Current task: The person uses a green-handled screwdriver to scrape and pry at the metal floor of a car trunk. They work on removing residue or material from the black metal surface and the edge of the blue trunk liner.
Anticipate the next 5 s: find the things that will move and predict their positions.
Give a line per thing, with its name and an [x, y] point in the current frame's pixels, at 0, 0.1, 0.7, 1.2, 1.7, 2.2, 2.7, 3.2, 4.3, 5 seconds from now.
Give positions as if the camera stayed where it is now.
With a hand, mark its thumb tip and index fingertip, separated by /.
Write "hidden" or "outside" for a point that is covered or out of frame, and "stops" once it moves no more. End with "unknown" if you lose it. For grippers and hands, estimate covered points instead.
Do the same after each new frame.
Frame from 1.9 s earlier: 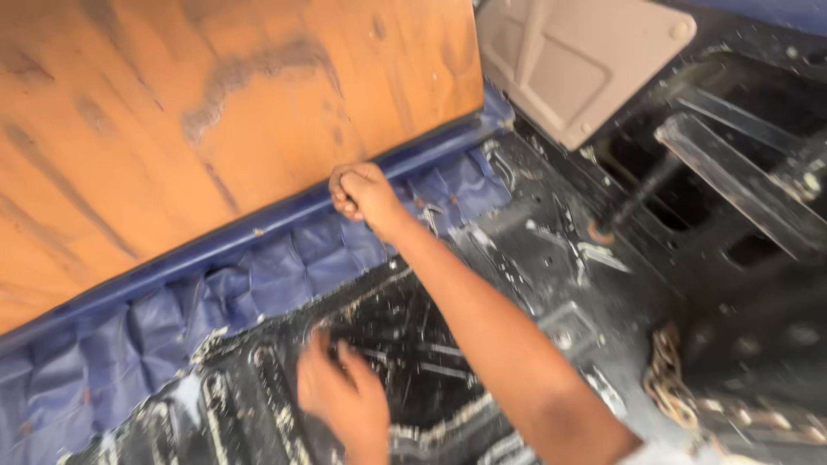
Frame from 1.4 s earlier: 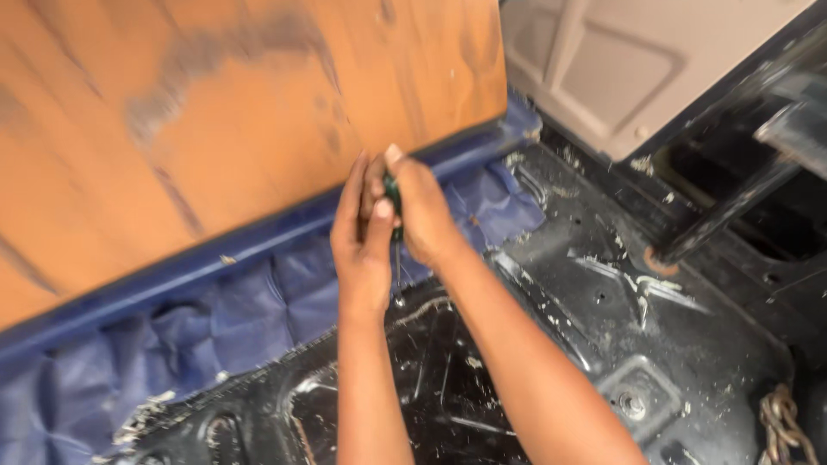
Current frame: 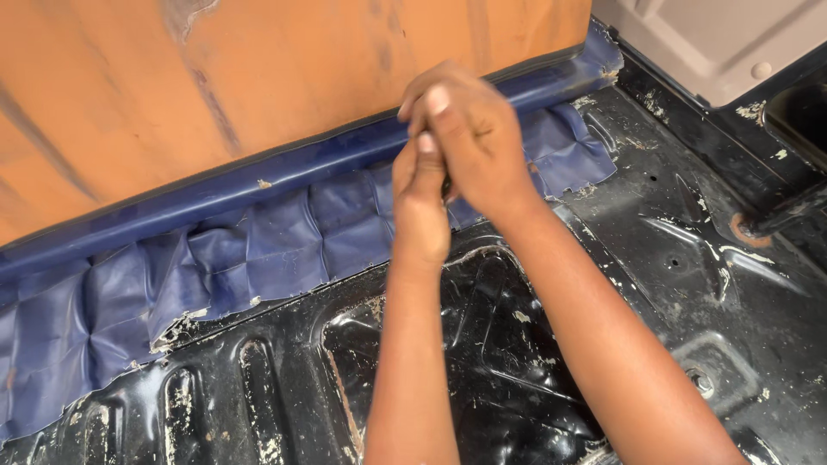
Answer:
green-handled screwdriver: [446, 185] [441, 189] [446, 192] [451, 180] [456, 169] [458, 173] [460, 177] [461, 180] [445, 175] [445, 165]
left hand: [426, 127]/[456, 113] [416, 131]/[454, 143] [433, 134]/[445, 134] [416, 134]/[435, 134] [453, 149]/[457, 153] [421, 145]/[444, 140] [440, 149]/[458, 137] [446, 138]/[469, 147] [420, 141]/[453, 165] [434, 147]/[458, 184]
right hand: [437, 89]/[425, 129] [414, 107]/[410, 146] [399, 89]/[450, 165] [433, 58]/[434, 130] [394, 111]/[444, 166] [418, 55]/[432, 128] [465, 96]/[459, 155] [463, 69]/[472, 134] [388, 117]/[429, 159] [414, 75]/[427, 130]

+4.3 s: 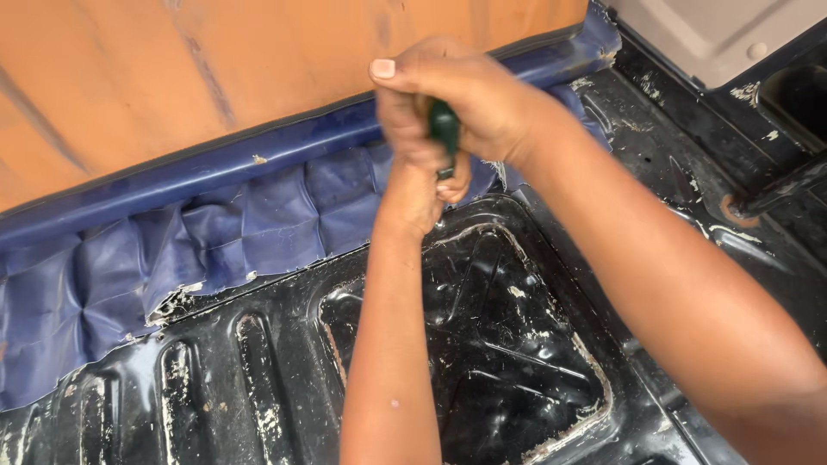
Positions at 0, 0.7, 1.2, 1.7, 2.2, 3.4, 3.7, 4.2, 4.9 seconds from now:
green-handled screwdriver: [445, 145] [445, 136] [461, 143] [476, 149] [446, 151] [465, 172] [470, 177] [446, 135] [432, 125]
left hand: [419, 113]/[452, 138] [433, 120]/[456, 159] [459, 135]/[469, 144] [463, 111]/[484, 145] [436, 109]/[455, 148] [440, 166]/[444, 141] [451, 167]/[483, 179] [433, 169]/[447, 152] [425, 167]/[440, 134]
right hand: [389, 80]/[430, 125] [417, 34]/[429, 94] [458, 42]/[443, 114] [506, 36]/[491, 89] [422, 35]/[457, 90] [435, 28]/[436, 99] [492, 158]/[437, 136] [423, 126]/[430, 105] [411, 122]/[424, 112]

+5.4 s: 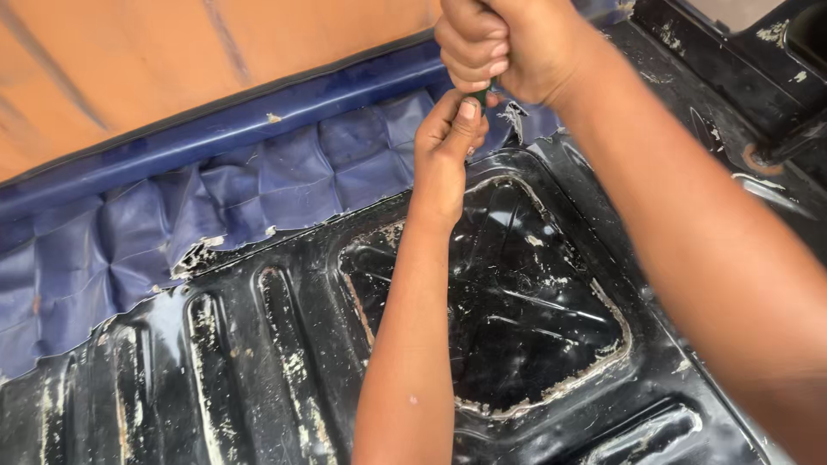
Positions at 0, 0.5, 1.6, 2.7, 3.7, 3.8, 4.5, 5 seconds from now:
green-handled screwdriver: [477, 98] [476, 109] [438, 115] hidden [462, 116] [461, 117] [475, 114] [482, 92]
left hand: [475, 97]/[497, 100] [455, 96]/[487, 117] [449, 92]/[463, 95] [461, 97]/[482, 91] [447, 85]/[471, 125] [449, 96]/[474, 112] [452, 80]/[485, 109] [380, 268]/[339, 239]
right hand: outside/[510, 44] [458, 4]/[495, 59] outside/[420, 73] [490, 7]/[498, 47] [435, 33]/[463, 65] [454, 28]/[452, 62] outside/[494, 58] outside/[408, 65]

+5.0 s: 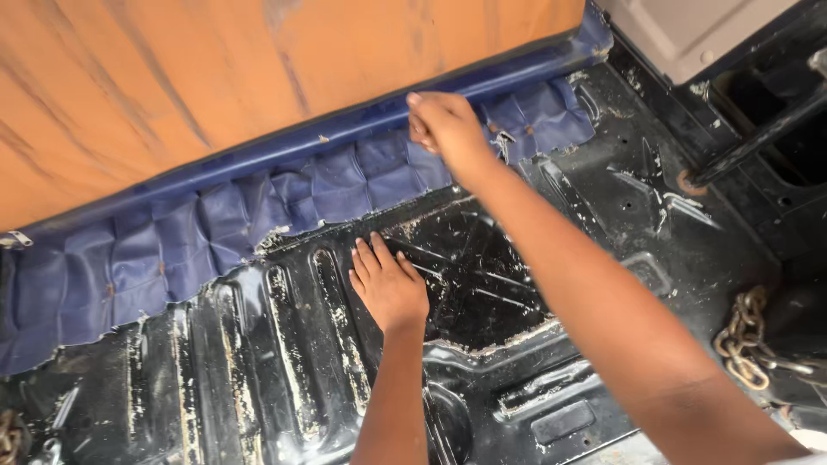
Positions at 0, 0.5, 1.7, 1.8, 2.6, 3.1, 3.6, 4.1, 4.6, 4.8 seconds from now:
green-handled screwdriver: [470, 144] [474, 131] [478, 115] [478, 113] [468, 117] [460, 120] [456, 133] [444, 131] [468, 135] [469, 134]
right hand: [411, 94]/[424, 130] [470, 78]/[466, 104] [492, 77]/[483, 74] [488, 68]/[477, 52] [466, 113]/[453, 122] [450, 112]/[436, 117] [462, 60]/[457, 103] [443, 102]/[419, 74] [483, 93]/[479, 103] [480, 110]/[469, 108]

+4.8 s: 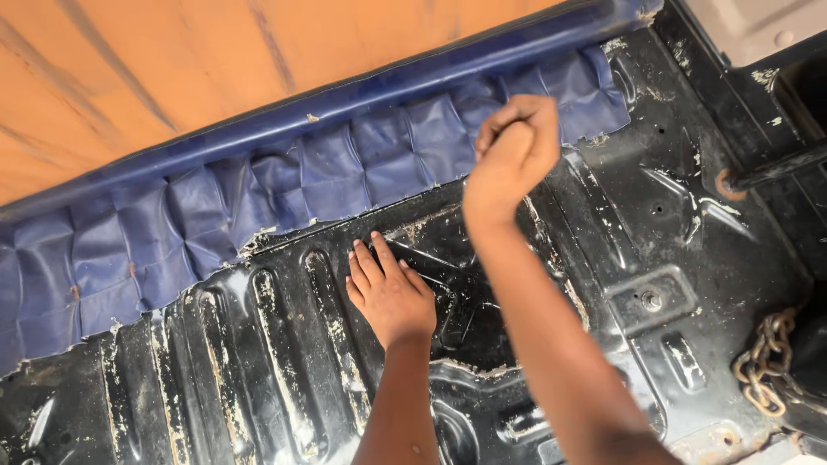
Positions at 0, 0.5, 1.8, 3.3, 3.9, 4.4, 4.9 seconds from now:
green-handled screwdriver: [498, 146] [505, 147] [487, 126] [489, 161] [478, 158] [494, 122] [466, 145]
left hand: [402, 263]/[371, 232] [400, 264]/[370, 233] [469, 195]/[423, 161] stops
right hand: [516, 119]/[503, 118] [519, 103]/[519, 120] [503, 65]/[493, 77] [493, 97]/[481, 90] [473, 100]/[463, 115] [510, 87]/[480, 75] [444, 105]/[471, 132]

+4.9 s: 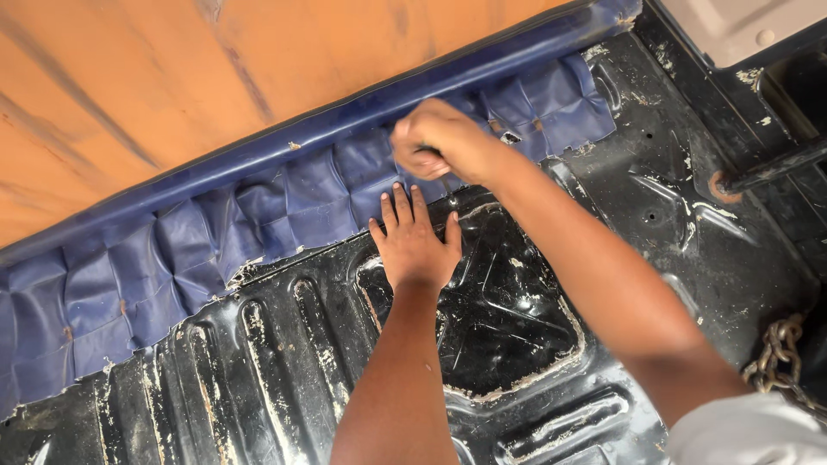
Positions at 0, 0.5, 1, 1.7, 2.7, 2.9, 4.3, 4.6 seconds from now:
green-handled screwdriver: [439, 171] [478, 170] [463, 158] [468, 160] [457, 168] [453, 155] hidden [457, 171]
right hand: [413, 133]/[443, 157] [502, 127]/[484, 132] [455, 115]/[456, 127] [463, 115]/[438, 118] [442, 142]/[421, 163] [435, 129]/[437, 161] [428, 141]/[387, 125] [449, 130]/[444, 137]

